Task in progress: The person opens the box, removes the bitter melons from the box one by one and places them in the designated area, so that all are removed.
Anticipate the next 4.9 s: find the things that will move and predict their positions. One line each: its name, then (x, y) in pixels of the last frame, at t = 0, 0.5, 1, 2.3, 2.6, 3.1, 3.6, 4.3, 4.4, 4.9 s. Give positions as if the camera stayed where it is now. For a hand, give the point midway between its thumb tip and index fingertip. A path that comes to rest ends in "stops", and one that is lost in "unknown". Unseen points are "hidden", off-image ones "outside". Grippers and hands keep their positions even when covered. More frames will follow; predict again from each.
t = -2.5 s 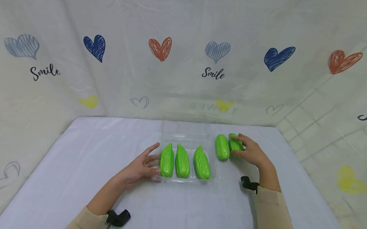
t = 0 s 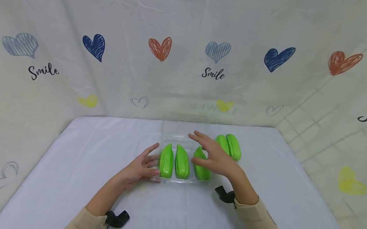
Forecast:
green bitter melon: (182, 163) (182, 163) (182, 163) (180, 162) (180, 162) (180, 162) (181, 160) (192, 149) (195, 147) (207, 140)
right hand: (196, 148) (188, 153) (185, 156) (177, 163) (177, 164) (177, 166) (180, 165) (191, 154) (193, 152) (206, 144)

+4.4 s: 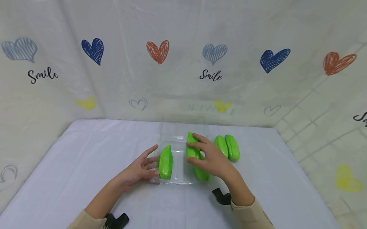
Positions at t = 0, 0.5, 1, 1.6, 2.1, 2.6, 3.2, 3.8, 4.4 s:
green bitter melon: (193, 148) (205, 141) (216, 136) (226, 134) (232, 133) (235, 134) (237, 135) (240, 137) (242, 140)
right hand: (192, 153) (204, 144) (217, 139) (226, 136) (232, 135) (236, 135) (239, 135) (242, 136) (245, 137)

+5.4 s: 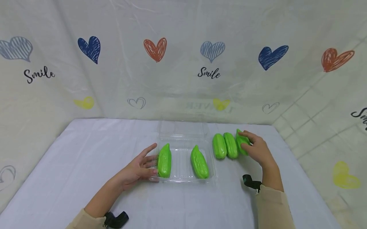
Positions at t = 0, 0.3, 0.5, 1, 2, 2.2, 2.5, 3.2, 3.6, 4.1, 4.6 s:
right hand: (246, 138) (245, 140) (244, 140) (245, 141) (228, 136) (220, 138) (211, 141) (197, 150) (194, 154) (193, 157) (196, 156)

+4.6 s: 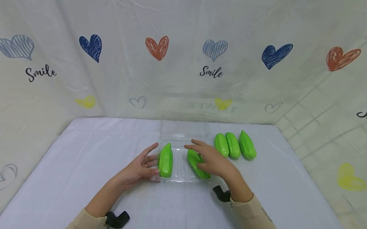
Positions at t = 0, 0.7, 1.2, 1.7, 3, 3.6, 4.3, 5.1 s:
green bitter melon: (198, 163) (194, 165) (193, 164) (197, 159) (223, 140) (229, 139) (233, 151) (236, 164)
right hand: (197, 156) (193, 164) (194, 163) (198, 157) (226, 138) (232, 135) (234, 148) (236, 161)

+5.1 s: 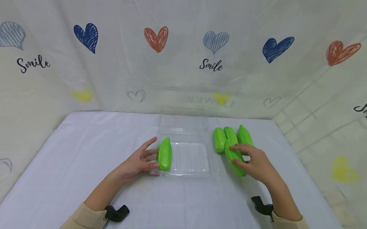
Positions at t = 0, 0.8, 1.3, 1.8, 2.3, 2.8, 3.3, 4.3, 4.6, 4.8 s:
green bitter melon: (235, 158) (235, 165) (233, 168) (236, 171) stops
right hand: (236, 155) (235, 161) (234, 160) (222, 147) (195, 143) (177, 143) (166, 152) (163, 156) (165, 157) (166, 156)

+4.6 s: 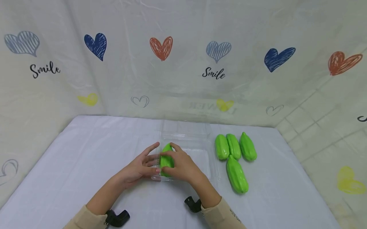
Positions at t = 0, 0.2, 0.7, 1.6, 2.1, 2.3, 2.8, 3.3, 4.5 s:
green bitter melon: (167, 160) (167, 160) (169, 159) (176, 156) (190, 154) (195, 152) (210, 149) (222, 145) (246, 155)
right hand: (166, 162) (168, 162) (170, 160) (177, 159) (192, 157) (197, 156) (212, 152) (225, 147) (250, 156)

